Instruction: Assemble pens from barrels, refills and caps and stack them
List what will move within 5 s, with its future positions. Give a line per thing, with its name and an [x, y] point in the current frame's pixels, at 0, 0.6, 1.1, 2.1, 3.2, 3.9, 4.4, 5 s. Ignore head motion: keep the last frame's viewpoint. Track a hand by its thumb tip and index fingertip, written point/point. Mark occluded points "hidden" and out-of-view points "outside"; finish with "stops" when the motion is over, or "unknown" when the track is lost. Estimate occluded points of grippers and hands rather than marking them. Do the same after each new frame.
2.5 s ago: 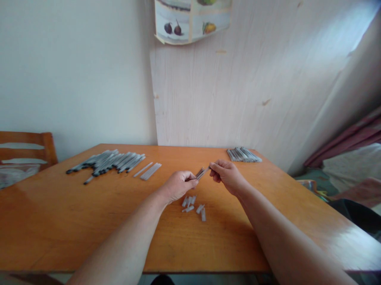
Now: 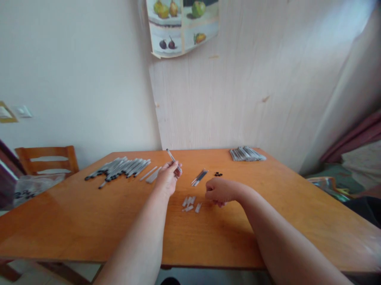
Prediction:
gray pen with black end: [174, 161] [178, 162] [181, 162] [185, 164] stops
translucent pen tip piece: hidden [201, 178] [198, 178] [197, 175] [198, 171] stops
left hand: [179, 162]/[176, 163] [184, 164]/[180, 165] [187, 164]/[184, 165] [192, 166]/[189, 167] [190, 163]/[189, 167] [190, 164]/[189, 168] [192, 164]/[191, 168] [189, 163]/[188, 167]
right hand: [211, 199]/[214, 203] [204, 182]/[203, 184] [201, 181]/[200, 183] [199, 179]/[198, 182] [200, 173]/[200, 178] [200, 173]/[201, 178] [200, 174]/[201, 178] [199, 175]/[198, 174]

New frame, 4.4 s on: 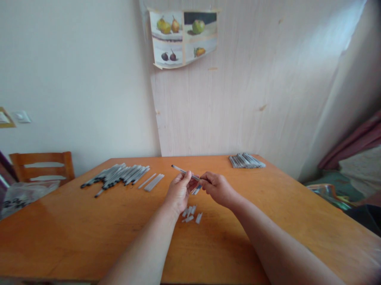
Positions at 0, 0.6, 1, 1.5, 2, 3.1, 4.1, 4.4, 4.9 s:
gray pen with black end: [186, 173] [185, 172] [183, 173] [187, 173] [207, 164] [243, 158] stops
left hand: [192, 172]/[191, 176] [189, 171]/[188, 175] [187, 170]/[186, 175] [186, 170]/[189, 176] [181, 174]/[184, 181] [183, 176]/[185, 183] stops
right hand: [201, 182]/[202, 186] [199, 183]/[199, 182] [201, 183]/[200, 183] [202, 181]/[202, 183] [216, 172]/[216, 176] [243, 163]/[244, 167] stops

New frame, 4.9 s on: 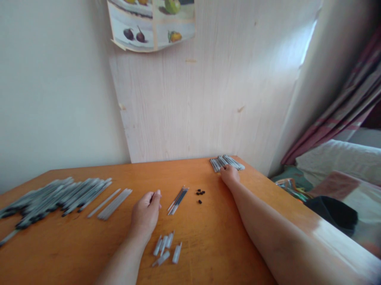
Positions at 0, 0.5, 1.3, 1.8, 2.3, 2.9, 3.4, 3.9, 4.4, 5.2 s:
thin ink refill: hidden hidden hidden hidden hidden hidden [177, 198] [177, 198] [176, 197] [188, 192]
left hand: [160, 192]/[160, 201] [159, 193]/[160, 202] [159, 193]/[160, 202] [159, 193]/[160, 202] [159, 192]/[161, 200] [162, 193]/[161, 201] [170, 203]/[167, 204] [168, 206]/[167, 205] [164, 207]/[163, 208] [178, 203]/[177, 206]

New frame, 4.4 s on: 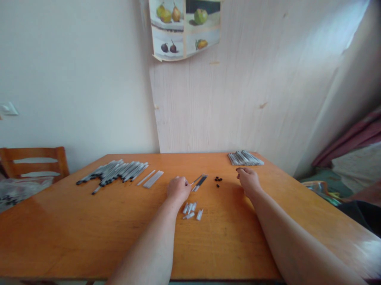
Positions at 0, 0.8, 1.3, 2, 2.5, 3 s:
thin ink refill: [197, 180] [207, 175] [216, 174] stops
left hand: [187, 185]/[187, 187] [200, 183]/[198, 185] [190, 177]/[188, 179] [175, 181]/[167, 178] [169, 184]/[168, 181] [168, 183]/[166, 179]
right hand: [238, 170]/[237, 173] [213, 181]/[207, 173] [217, 178]/[213, 174] stops

